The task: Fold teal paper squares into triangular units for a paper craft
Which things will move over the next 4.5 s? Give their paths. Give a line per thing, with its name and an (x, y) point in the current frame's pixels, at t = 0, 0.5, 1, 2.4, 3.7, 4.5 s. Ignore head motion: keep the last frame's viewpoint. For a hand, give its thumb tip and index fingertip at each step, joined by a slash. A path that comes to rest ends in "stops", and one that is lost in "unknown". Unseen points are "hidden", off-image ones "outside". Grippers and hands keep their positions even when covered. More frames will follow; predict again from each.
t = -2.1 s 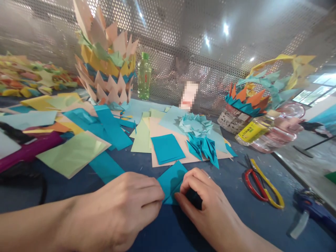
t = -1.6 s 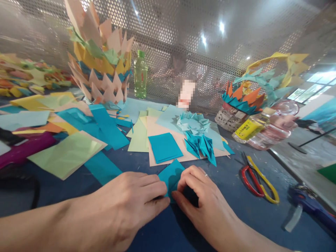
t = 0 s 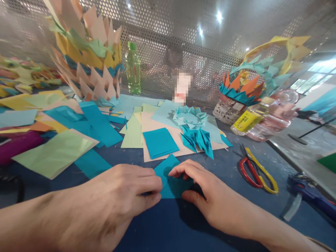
teal folded paper square: (170, 178) (172, 179) (173, 180) (166, 190) (170, 196) (169, 191)
right hand: (187, 191)/(170, 179) (208, 173)/(182, 164) (192, 170)/(185, 178) (171, 217)/(176, 217) (194, 216)/(179, 238) (193, 214)/(169, 232)

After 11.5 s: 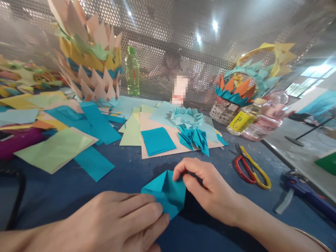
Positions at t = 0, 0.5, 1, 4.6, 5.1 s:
teal folded paper square: (167, 193) (168, 197) (162, 195) (153, 186) (154, 187)
left hand: (164, 239)/(164, 224) (151, 219)/(165, 208) (156, 243)/(160, 200) unknown
right hand: (186, 176)/(175, 182) (184, 185)/(168, 175) (180, 194)/(174, 204) (177, 206)/(162, 221) (178, 204)/(163, 221)

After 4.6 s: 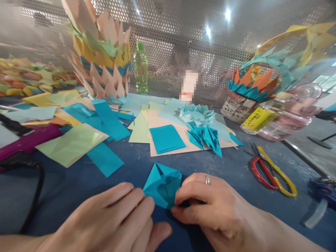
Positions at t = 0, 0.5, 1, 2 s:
right hand: (189, 209)/(173, 223) (190, 207)/(174, 224) (193, 208)/(175, 223) (183, 201)/(173, 200)

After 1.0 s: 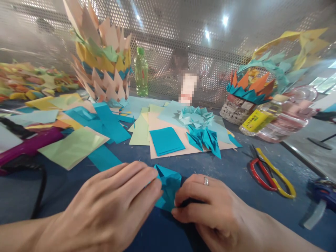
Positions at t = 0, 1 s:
teal folded paper square: (168, 187) (165, 193)
right hand: (193, 209)/(175, 225) (183, 202)/(173, 202)

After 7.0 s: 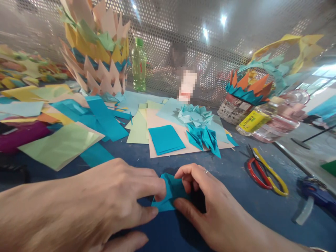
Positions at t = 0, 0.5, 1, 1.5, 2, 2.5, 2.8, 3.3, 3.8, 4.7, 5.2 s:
teal folded paper square: (171, 193) (170, 193) (170, 194) (171, 195) (172, 196) (170, 195) (171, 194) (170, 204) (176, 189) (179, 194) (175, 196)
right hand: (180, 198)/(177, 183) (183, 203)/(176, 178) (189, 201)/(179, 182) (191, 200)/(181, 188) (190, 183)/(185, 184) (183, 187)/(185, 187) (182, 186)/(186, 183) (186, 186)/(188, 192) (180, 200)/(181, 164) (182, 191)/(181, 169) (182, 219)/(184, 209)

